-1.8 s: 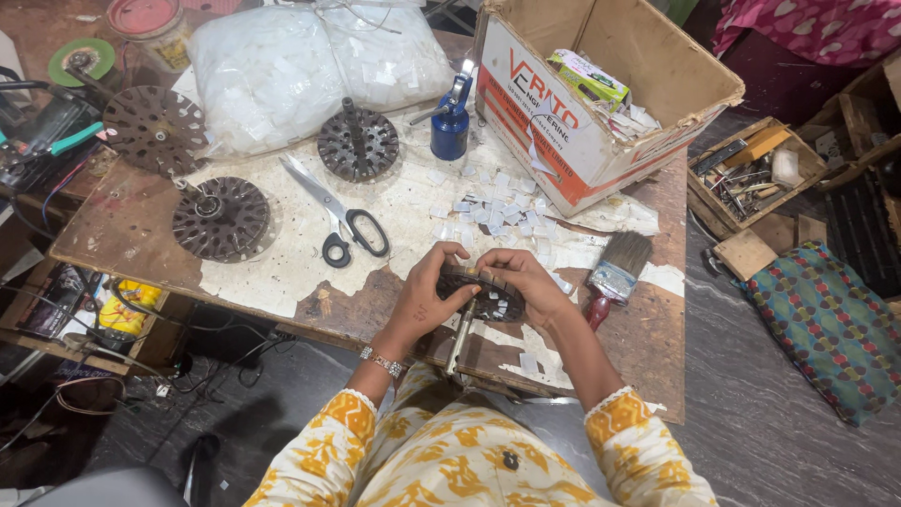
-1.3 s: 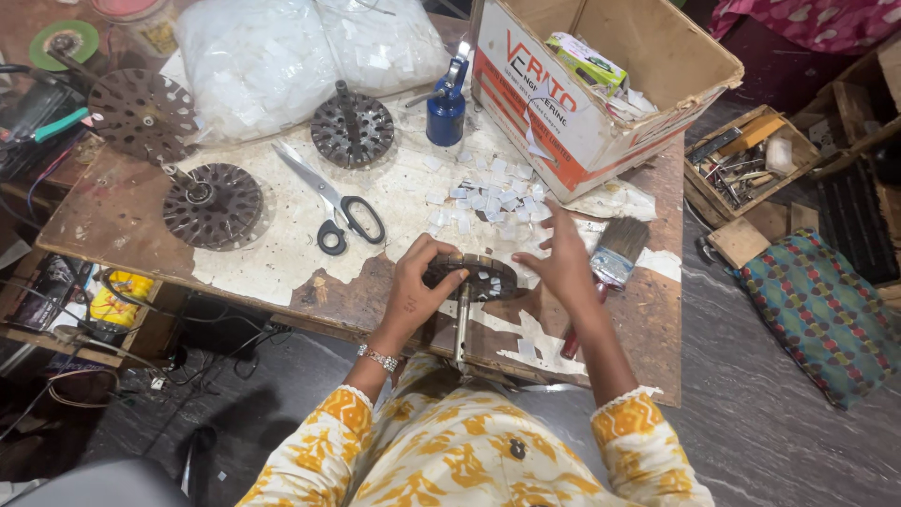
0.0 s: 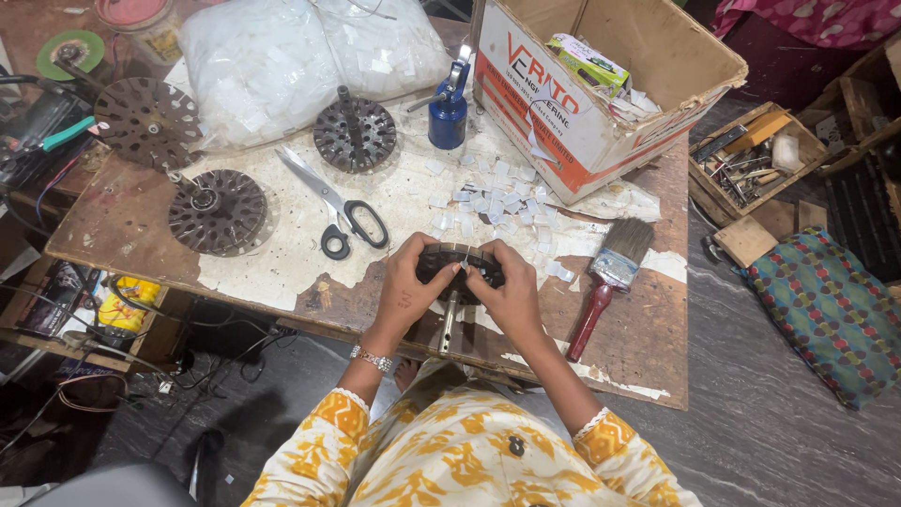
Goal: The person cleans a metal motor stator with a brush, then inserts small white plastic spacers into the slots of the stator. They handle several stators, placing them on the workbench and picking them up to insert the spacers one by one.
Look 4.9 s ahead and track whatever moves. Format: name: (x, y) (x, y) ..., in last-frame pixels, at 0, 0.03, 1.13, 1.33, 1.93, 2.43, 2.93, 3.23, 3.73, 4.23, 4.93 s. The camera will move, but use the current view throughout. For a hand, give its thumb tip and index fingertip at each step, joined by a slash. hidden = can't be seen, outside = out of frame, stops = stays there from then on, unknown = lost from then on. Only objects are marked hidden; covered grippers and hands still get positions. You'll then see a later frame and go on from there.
dark slotted metal stator with shaft: (460, 270) (460, 270) (460, 280) (466, 276) (456, 261) (478, 256) (480, 260) (482, 263) (478, 271) (477, 280) (473, 263)
left hand: (457, 266)/(438, 254) (457, 265)/(436, 254) (466, 275)/(443, 258) (471, 273)/(445, 256) (454, 243)/(430, 242) (472, 252)/(446, 245) (474, 252)/(453, 249) (480, 254)/(451, 251) (475, 268)/(449, 265) (477, 279)/(452, 267) (472, 252)/(449, 251)
right hand: (470, 269)/(482, 262) (469, 268)/(481, 261) (476, 264)/(468, 260) (496, 233)/(490, 232) (475, 262)/(479, 251) (490, 245)/(505, 236) (488, 253)/(511, 251) (487, 255)/(511, 254) (491, 261)/(499, 257) (488, 269)/(480, 266) (541, 196)/(555, 169)

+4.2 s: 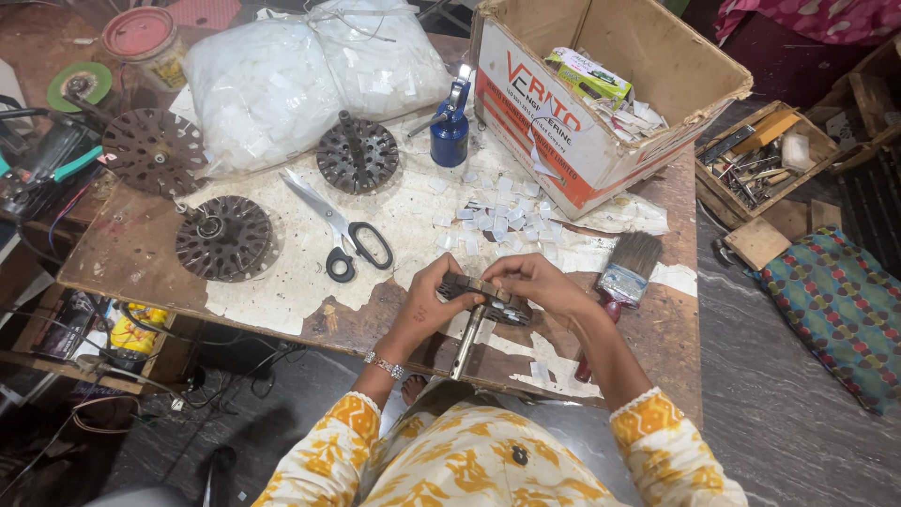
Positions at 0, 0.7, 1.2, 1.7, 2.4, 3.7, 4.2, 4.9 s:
dark slotted metal stator with shaft: (483, 299) (479, 281) (476, 274) (482, 268) (476, 271) (475, 268) (478, 274) (470, 282)
left hand: (483, 298)/(457, 286) (477, 270)/(454, 270) (473, 266)/(450, 268) (478, 256)/(473, 237) (476, 261)/(457, 249) (471, 260)/(450, 252) (470, 266)/(452, 257) (473, 278)/(445, 265)
right hand: (494, 286)/(486, 284) (545, 214)/(559, 187) (491, 272)/(493, 261) (492, 259)/(498, 252) (485, 260)/(495, 254) (480, 260)/(489, 256) (486, 267)/(492, 263) (495, 272)/(482, 259)

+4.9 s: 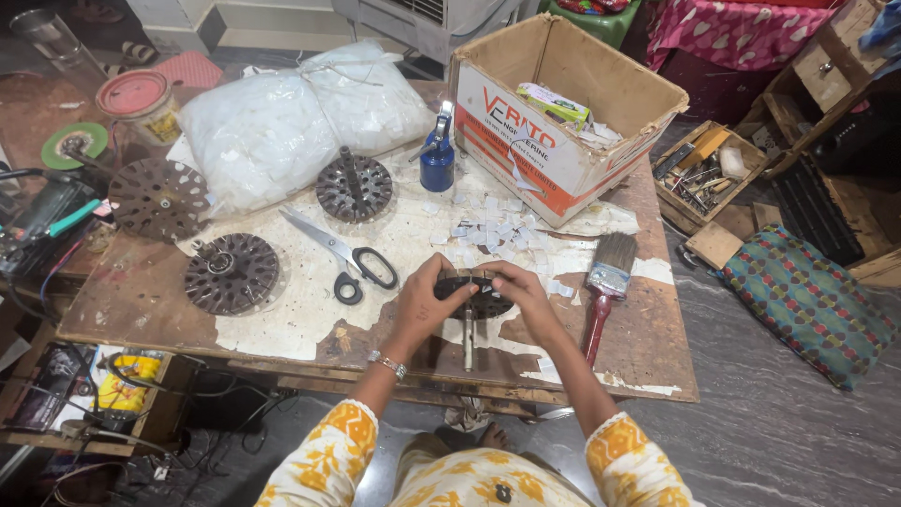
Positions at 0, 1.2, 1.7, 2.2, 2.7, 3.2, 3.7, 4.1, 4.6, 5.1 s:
dark slotted metal stator with shaft: (472, 293) (459, 283) (465, 244) (471, 248) (472, 254) (480, 271) (485, 289) (480, 283) (471, 277) (479, 270)
left hand: (475, 288)/(447, 279) (453, 270)/(438, 276) (460, 226)/(446, 233) (470, 234)/(471, 211) (468, 240)/(468, 221) (480, 256)/(479, 241) (486, 289)/(467, 277) (479, 279)/(459, 273) (467, 269)/(447, 261) (470, 259)/(457, 253)
right hand: (494, 282)/(479, 272) (547, 179)/(539, 185) (496, 235)/(491, 218) (479, 236)/(483, 217) (476, 241)/(484, 229) (482, 259)/(496, 250) (494, 276)/(481, 273) (500, 228)/(493, 229) (499, 275)/(495, 250) (489, 263)/(481, 237)

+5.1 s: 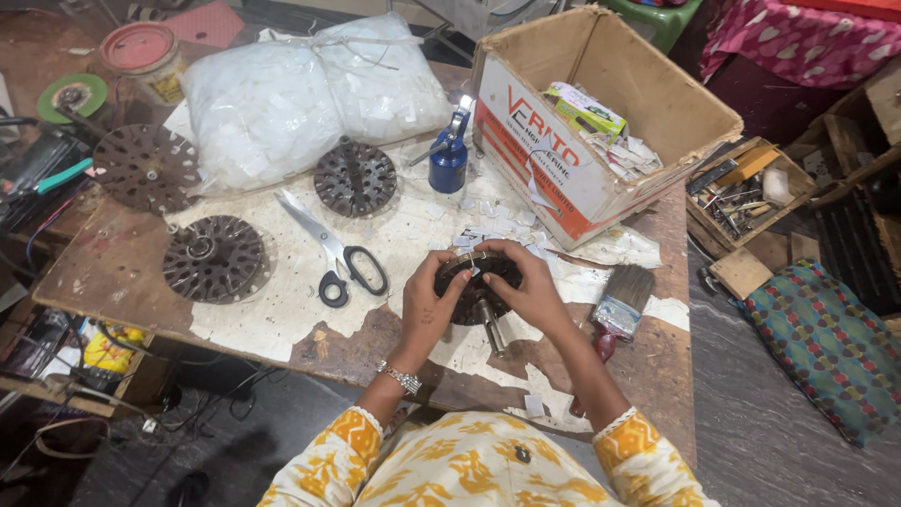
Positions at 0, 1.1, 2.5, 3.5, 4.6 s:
dark slotted metal stator with shaft: (477, 286) (487, 289) (479, 290) (484, 293) (491, 299)
right hand: (489, 280)/(484, 251) (494, 286)/(492, 262) (486, 285)/(484, 260) (488, 290)/(499, 268) (598, 205)/(586, 200)

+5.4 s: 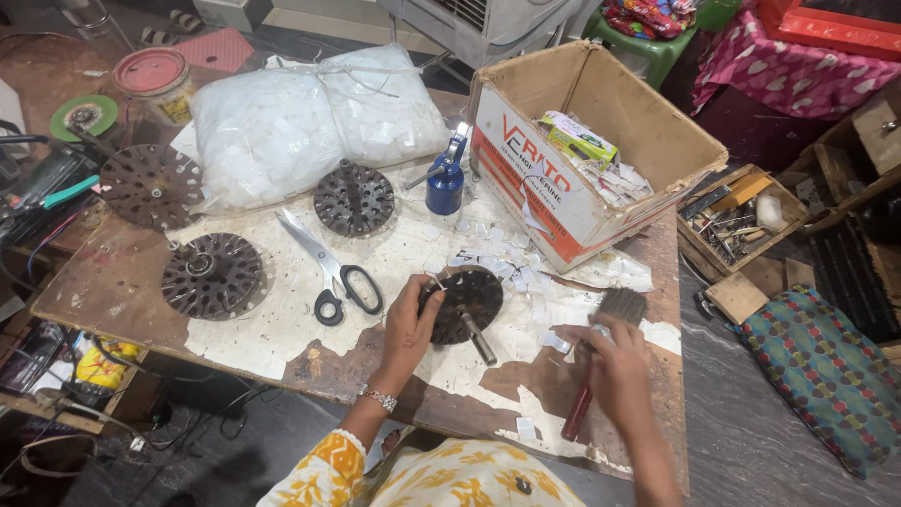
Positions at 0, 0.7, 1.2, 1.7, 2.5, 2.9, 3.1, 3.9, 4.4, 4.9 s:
dark slotted metal stator with shaft: (460, 303) (444, 317) (443, 316) (440, 311) (441, 308) (438, 316) (436, 313) (429, 315) stops
paintbrush with dark red handle: (600, 352) (589, 343) (653, 328) (567, 316) (520, 279) (534, 254) (518, 276) (507, 306) (521, 321) (529, 327)
left hand: (440, 291)/(430, 287) (434, 302)/(427, 262) (445, 308)/(445, 293) (446, 287)/(450, 268) (452, 285)/(443, 273) (459, 303)/(449, 284) (450, 288)/(441, 273) (445, 282)/(439, 272) (459, 296)/(460, 282) (450, 285)/(454, 268)
right hand: (588, 355)/(572, 335) (594, 362)/(570, 324) (626, 332)/(646, 315) (553, 309)/(560, 307) (509, 276)/(518, 272) (514, 256)/(529, 252) (505, 271)/(521, 266) (493, 300)/(513, 293) (510, 317)/(526, 308) (509, 321)/(523, 316)

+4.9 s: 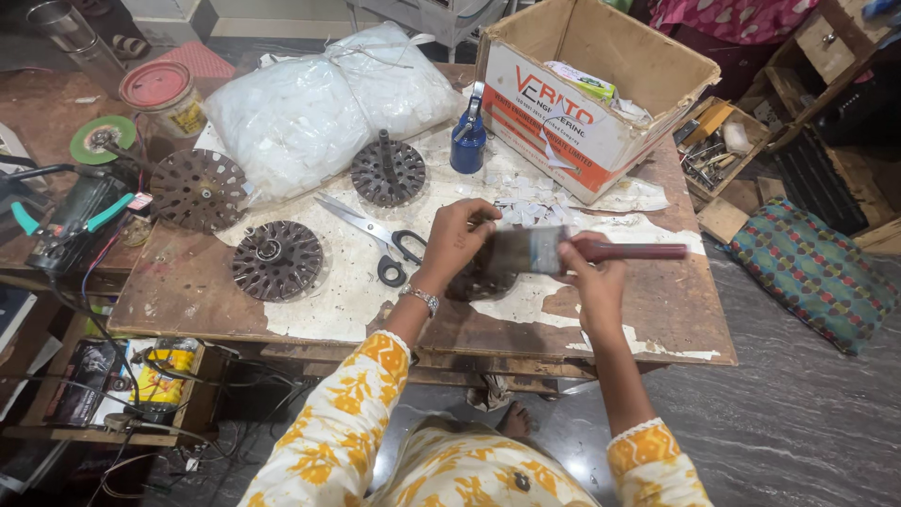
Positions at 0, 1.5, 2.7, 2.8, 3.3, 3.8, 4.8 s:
paintbrush with dark red handle: (577, 251) (562, 260) (559, 251) (571, 246) (557, 241) (558, 234) (551, 253)
right hand: (555, 252)/(566, 246) (559, 256)/(570, 248) (556, 241)/(563, 239) (562, 237)/(567, 236) (555, 235)/(562, 232) (548, 228)/(556, 228) (539, 253)/(553, 243)

